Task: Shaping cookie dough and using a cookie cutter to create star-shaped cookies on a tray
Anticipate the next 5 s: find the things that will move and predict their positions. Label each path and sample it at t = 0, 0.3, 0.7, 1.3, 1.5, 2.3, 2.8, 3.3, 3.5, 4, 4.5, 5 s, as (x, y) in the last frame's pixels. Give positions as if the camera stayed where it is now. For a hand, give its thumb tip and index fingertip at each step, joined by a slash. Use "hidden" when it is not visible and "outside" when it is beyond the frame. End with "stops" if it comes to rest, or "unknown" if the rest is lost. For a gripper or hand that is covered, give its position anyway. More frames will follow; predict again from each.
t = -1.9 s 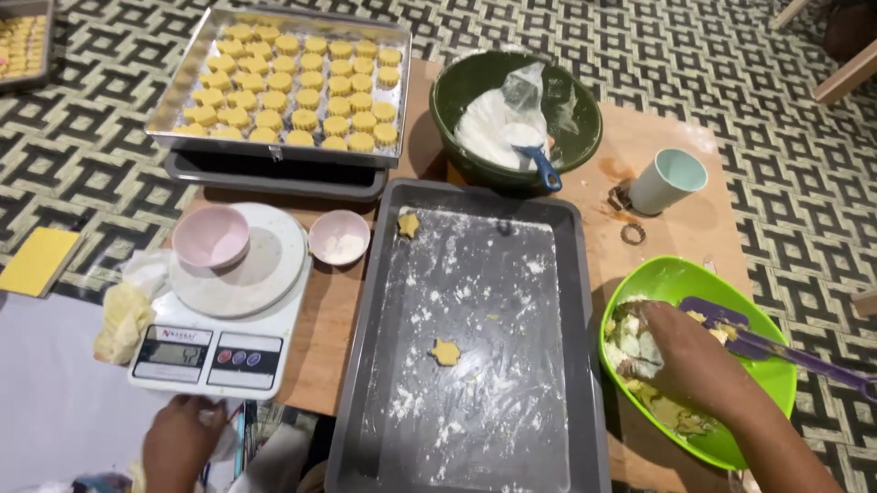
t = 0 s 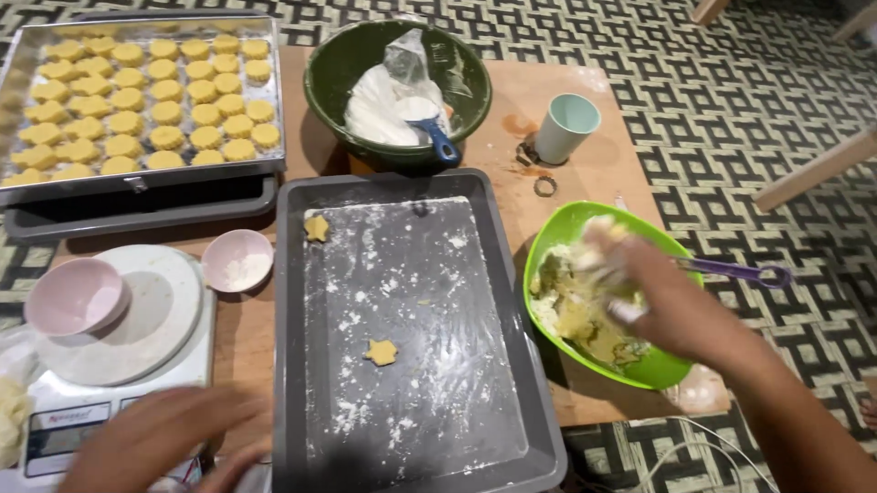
lump of yellow cookie dough: (589, 299) (582, 310) (581, 311) (587, 307) (577, 311) (587, 309) (577, 303) (586, 298) (592, 295) (578, 297) (566, 306) (588, 291)
right hand: (607, 314)/(592, 250) (607, 353)/(584, 262) (604, 298)/(581, 275) (615, 343)/(578, 266) (591, 330)/(547, 270) (619, 334)/(583, 267) (626, 352)/(615, 314) (611, 320)/(600, 290) (643, 300)/(638, 256) (606, 287)/(596, 253) (576, 297)/(551, 252) (618, 295)/(604, 242)

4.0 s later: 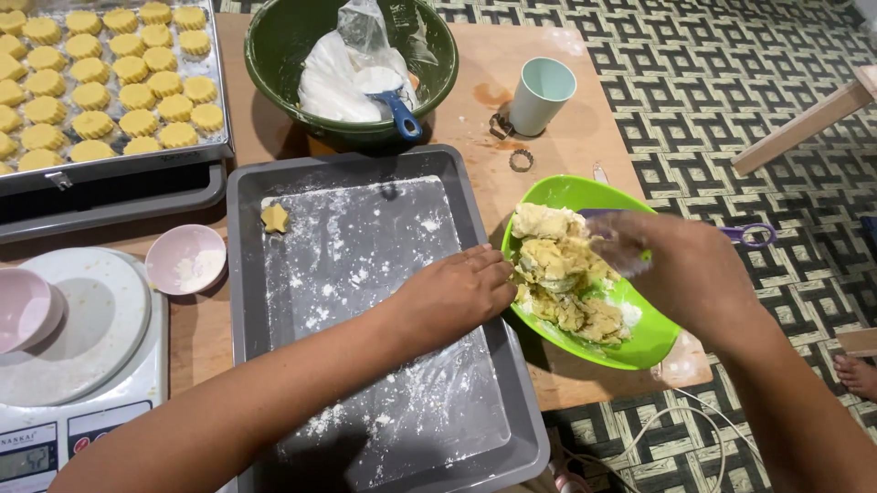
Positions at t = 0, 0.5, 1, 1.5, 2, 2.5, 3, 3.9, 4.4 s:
lump of yellow cookie dough: (565, 271) (553, 281) (576, 265) (552, 281) (555, 284) (557, 273) (552, 289) stops
right hand: (594, 260)/(582, 224) (563, 271)/(535, 225) (607, 267)/(591, 212) (552, 292)/(547, 215) (559, 261)/(550, 227) (583, 319)/(553, 271) (526, 282)/(532, 229) (528, 279)/(536, 236) (529, 278)/(538, 243)

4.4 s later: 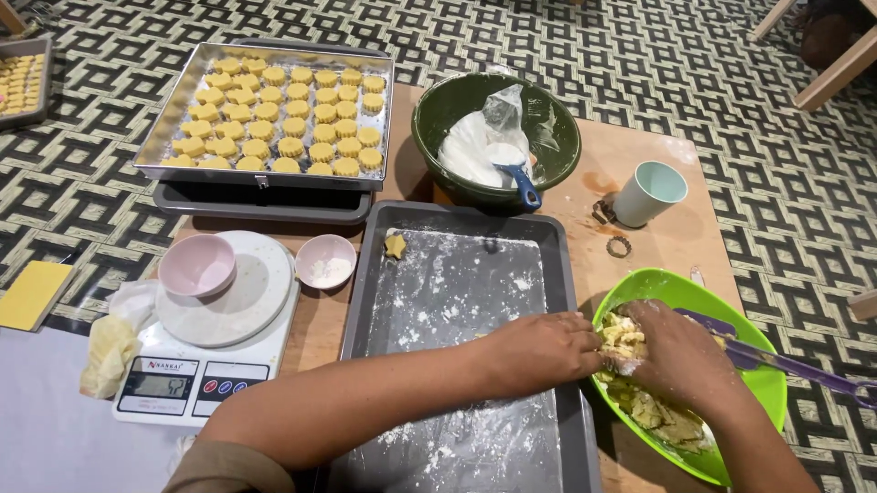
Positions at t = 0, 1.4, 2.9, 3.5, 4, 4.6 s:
right hand: (611, 360)/(626, 328) (649, 375)/(635, 348) (638, 395)/(620, 334) (662, 343)/(663, 351) (694, 439)/(666, 356) (678, 360)/(636, 323)

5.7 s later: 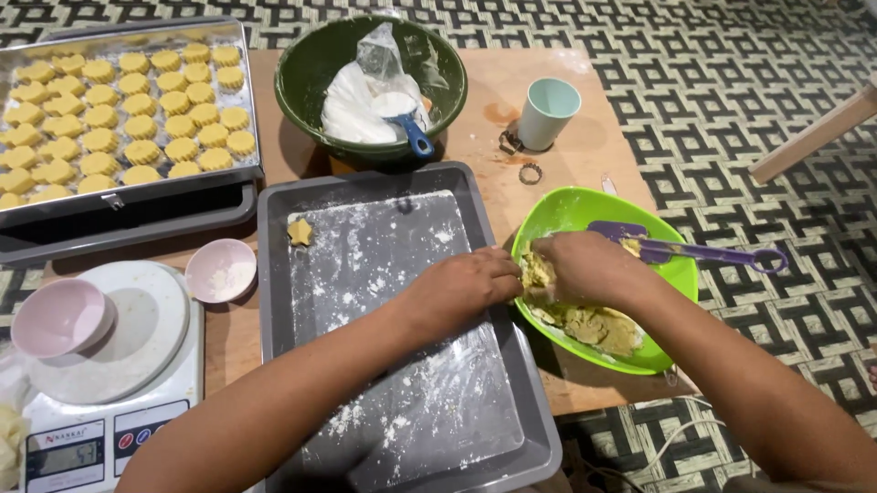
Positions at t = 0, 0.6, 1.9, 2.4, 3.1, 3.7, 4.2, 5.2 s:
lump of yellow cookie dough: (575, 304) (588, 285) (562, 305) (573, 270) (557, 285) (579, 283) (580, 286) (558, 286)
right hand: (544, 295)/(533, 254) (576, 246)/(582, 223) (563, 309)/(534, 273) (566, 245)/(566, 219) (559, 287)/(568, 273) (614, 357)/(624, 309) (649, 312)/(639, 317) (597, 287)/(562, 247)

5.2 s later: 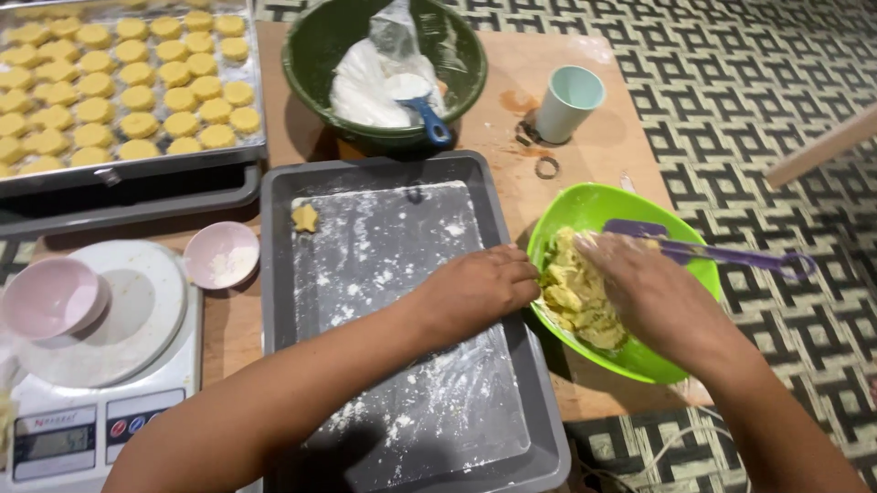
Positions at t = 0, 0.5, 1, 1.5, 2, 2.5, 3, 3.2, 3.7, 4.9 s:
lump of yellow cookie dough: (581, 290) (578, 291) (576, 288) (576, 288) (578, 294) (576, 289) (612, 262) (630, 256) (587, 284) (586, 278)
left hand: (518, 297)/(534, 292) (537, 300)/(536, 299) (307, 456)/(309, 420) (264, 421)/(290, 382) (259, 409)/(285, 374) (265, 398)/(287, 372) stops
right hand: (611, 288)/(577, 245) (640, 239)/(635, 208) unknown

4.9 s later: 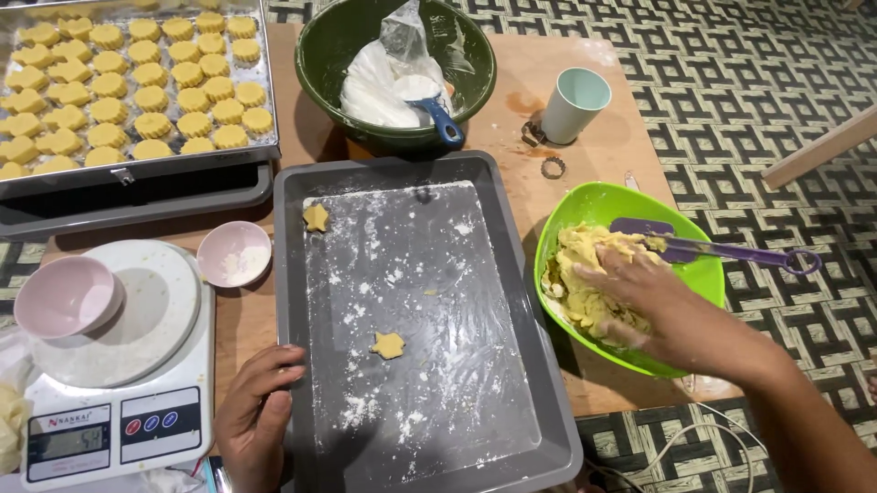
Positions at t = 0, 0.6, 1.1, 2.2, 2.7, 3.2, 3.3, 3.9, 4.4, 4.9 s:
lump of yellow cookie dough: (598, 277) (584, 286) (594, 282) (575, 283) stops
star cookie cutter filled with dough: (388, 345) (388, 345) (388, 345) (388, 345) (392, 349) (398, 305) (424, 322) (491, 375) (487, 371) (489, 386)
left hand: (284, 390)/(300, 371) (283, 389)/(299, 372) (284, 388)/(301, 372) (359, 390)/(353, 347) (403, 364)/(390, 340) (379, 308)/(424, 298) (403, 324)/(446, 314) (478, 398)/(490, 290) (484, 404)/(471, 273) (486, 429)/(458, 277)
right hand: (602, 328)/(582, 266) (566, 308)/(558, 265) (594, 263)/(590, 252) (647, 324)/(647, 291) (629, 332)/(625, 314) (640, 312)/(647, 300) (608, 332)/(606, 313) (492, 392)/(485, 364) (495, 393)/(485, 358) (508, 396)/(500, 354)

